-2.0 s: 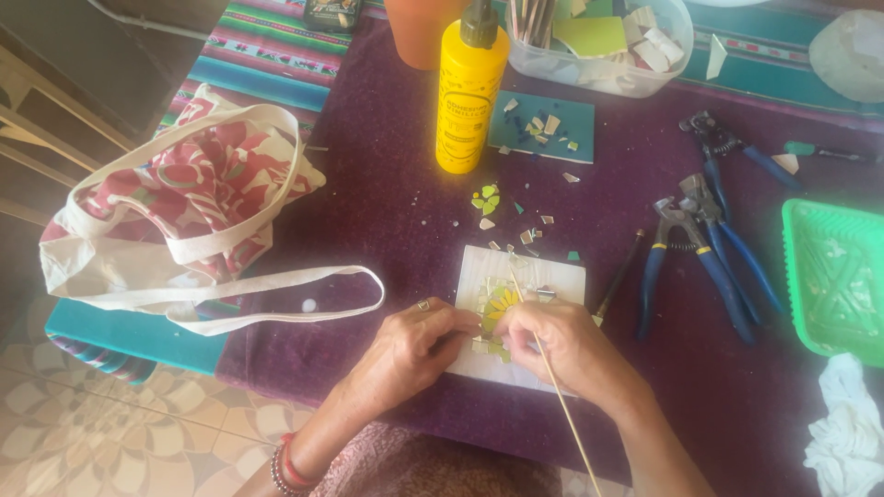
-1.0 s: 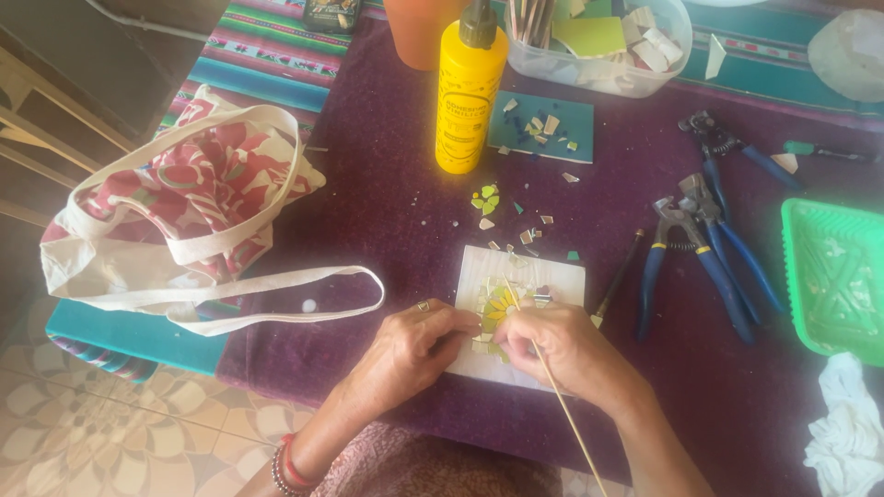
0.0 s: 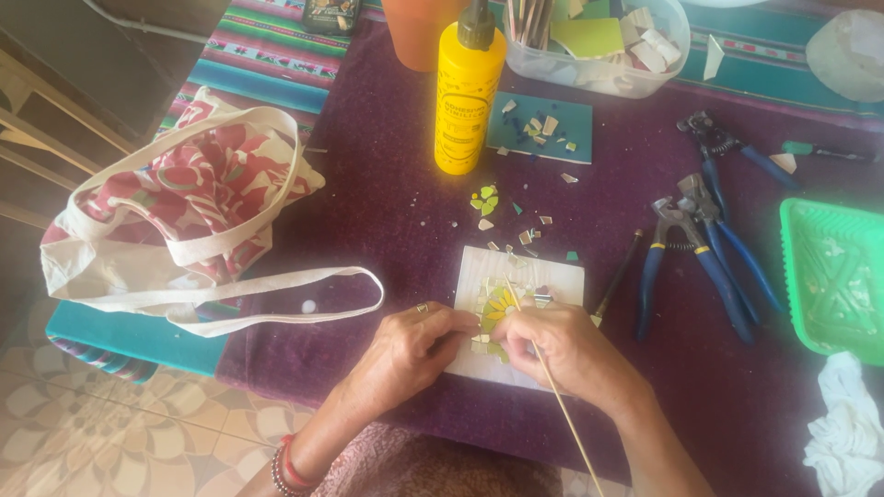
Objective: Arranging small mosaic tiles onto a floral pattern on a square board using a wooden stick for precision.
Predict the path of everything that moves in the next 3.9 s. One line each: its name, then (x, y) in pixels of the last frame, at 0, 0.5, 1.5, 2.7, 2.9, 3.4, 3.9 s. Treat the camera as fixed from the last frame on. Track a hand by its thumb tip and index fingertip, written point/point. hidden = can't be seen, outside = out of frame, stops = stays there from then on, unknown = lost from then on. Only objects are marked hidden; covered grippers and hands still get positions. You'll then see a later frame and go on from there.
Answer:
thin wooden stick: (555, 391) (551, 391) (558, 388) (549, 393) (577, 405) (629, 364) (617, 365)
left hand: (455, 336)/(469, 329) (452, 328)/(465, 312) (445, 338)/(462, 334) (438, 351)/(479, 328) (439, 346)/(484, 322) (447, 342)/(497, 310) (448, 339)/(494, 320)
right hand: (505, 341)/(530, 361) (515, 340)/(530, 364) (529, 337)/(512, 349) (529, 345)/(529, 363) (522, 341)/(518, 347) (583, 289)/(582, 303) (572, 291)/(573, 304)

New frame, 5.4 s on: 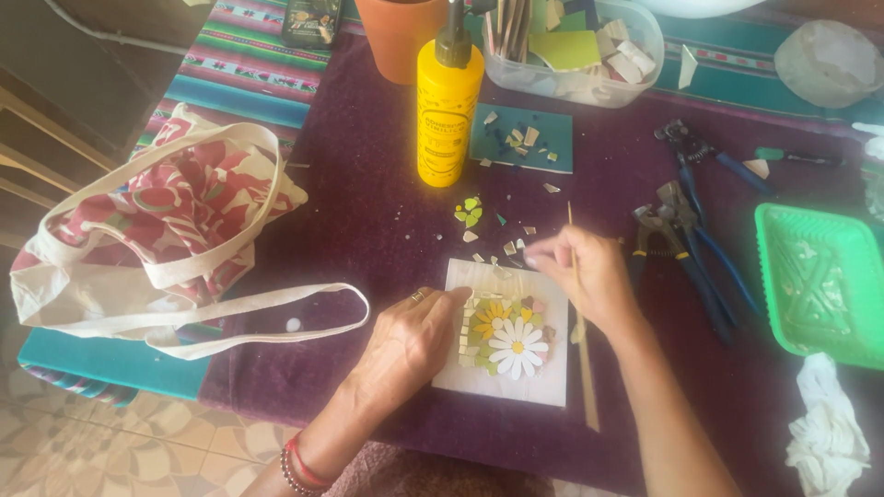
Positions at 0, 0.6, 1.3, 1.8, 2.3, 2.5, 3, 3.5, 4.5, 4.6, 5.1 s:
thin wooden stick: (580, 315) (560, 309) (593, 321) (562, 305) (553, 304) (560, 307) (573, 346) (571, 348) (570, 351) (569, 351) (561, 354)
right hand: (533, 264)/(560, 274) (529, 260)/(549, 266) (542, 266)/(570, 277) (533, 257)/(550, 263) (527, 259)/(548, 265) (526, 259)/(550, 266) (514, 298)/(543, 303) (514, 299)/(541, 302) stops

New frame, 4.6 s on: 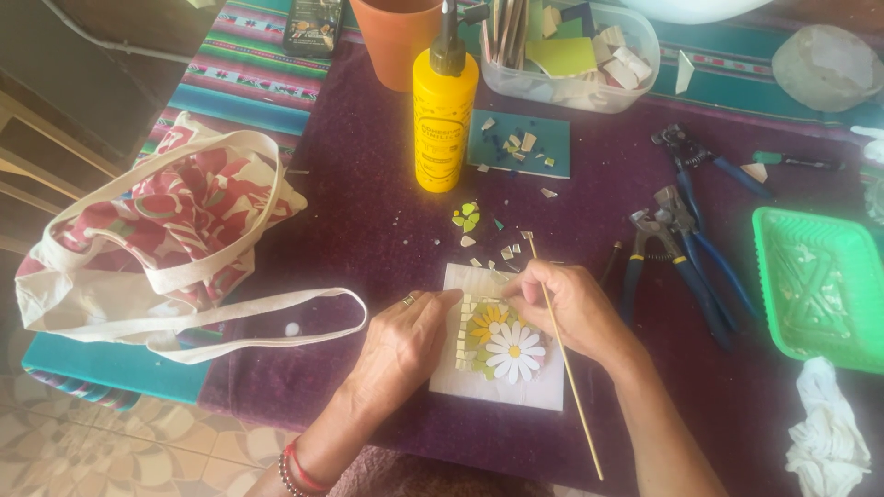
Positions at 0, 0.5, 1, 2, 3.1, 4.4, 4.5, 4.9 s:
thin wooden stick: (565, 356) (558, 359) (554, 359) (562, 351) (552, 354) (545, 351) stops
left hand: (439, 309)/(455, 305) (437, 310)/(455, 306) (437, 309)/(455, 306) (439, 311)/(457, 306) (439, 311)/(456, 306) (453, 331)/(493, 282) stops

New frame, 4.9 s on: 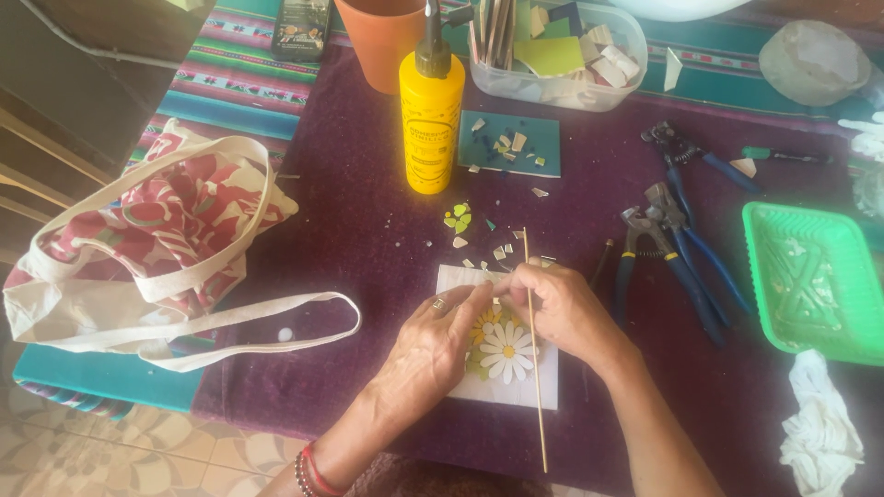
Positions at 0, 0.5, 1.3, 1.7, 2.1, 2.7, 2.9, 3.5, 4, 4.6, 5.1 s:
thin wooden stick: (535, 349) (533, 352) (535, 351) (533, 349) (522, 318) (513, 301) (513, 302) (526, 289) (540, 321) (536, 257) (589, 329)
left hand: (448, 332)/(485, 284) (451, 332)/(483, 282) (447, 327)/(485, 275) (444, 312)/(479, 266) (445, 311)/(480, 276) (438, 309)/(467, 273) (438, 309)/(468, 272) (440, 309)/(468, 272) (448, 314)/(475, 285) stops
right hand: (509, 301)/(528, 307) (501, 305)/(504, 304) (504, 302)/(531, 308) (496, 307)/(518, 303) (500, 278)/(519, 278) (499, 266)/(514, 263) (498, 265)/(513, 262) (527, 242)/(514, 209) (516, 253)/(490, 219) (570, 246)/(544, 208) (571, 234)/(547, 215)

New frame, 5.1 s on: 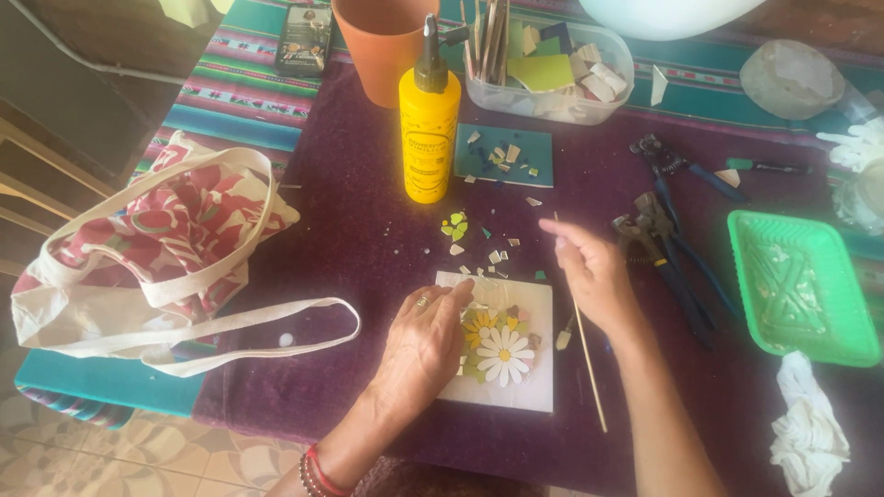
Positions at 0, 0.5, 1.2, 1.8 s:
thin wooden stick: (581, 331) (543, 330) (544, 335) (549, 335)
right hand: (563, 240)/(539, 222) (529, 256)/(533, 247) (530, 259)/(541, 235) (531, 267)/(539, 238)

